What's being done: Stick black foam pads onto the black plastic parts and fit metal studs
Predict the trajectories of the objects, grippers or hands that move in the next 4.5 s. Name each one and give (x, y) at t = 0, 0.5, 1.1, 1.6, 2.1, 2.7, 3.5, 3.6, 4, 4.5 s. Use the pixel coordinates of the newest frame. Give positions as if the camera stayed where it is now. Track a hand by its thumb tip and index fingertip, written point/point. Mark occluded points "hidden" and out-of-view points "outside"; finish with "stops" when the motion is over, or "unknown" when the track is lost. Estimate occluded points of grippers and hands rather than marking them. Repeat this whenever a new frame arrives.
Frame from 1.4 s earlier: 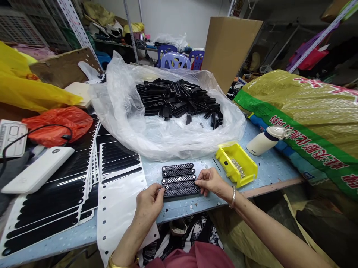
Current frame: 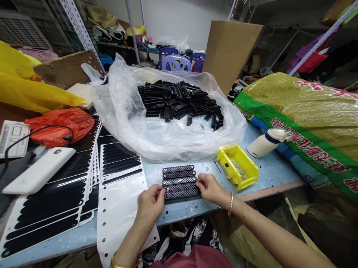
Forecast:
left hand: (165, 188)/(165, 192) (165, 189)/(165, 193) (166, 187)/(165, 194) (169, 186)/(164, 192) (167, 186)/(163, 192) (177, 181)/(180, 184) (167, 198)/(166, 197) (167, 200)/(163, 199) (168, 198)/(165, 202) (169, 197)/(167, 196)
right hand: (196, 184)/(199, 186) (196, 183)/(199, 187) (195, 185)/(197, 187) (195, 185)/(197, 188) (197, 182)/(197, 187) (183, 181)/(181, 185) (197, 191)/(195, 191) (200, 191)/(199, 191) (196, 189)/(195, 187) (191, 187)/(200, 193)

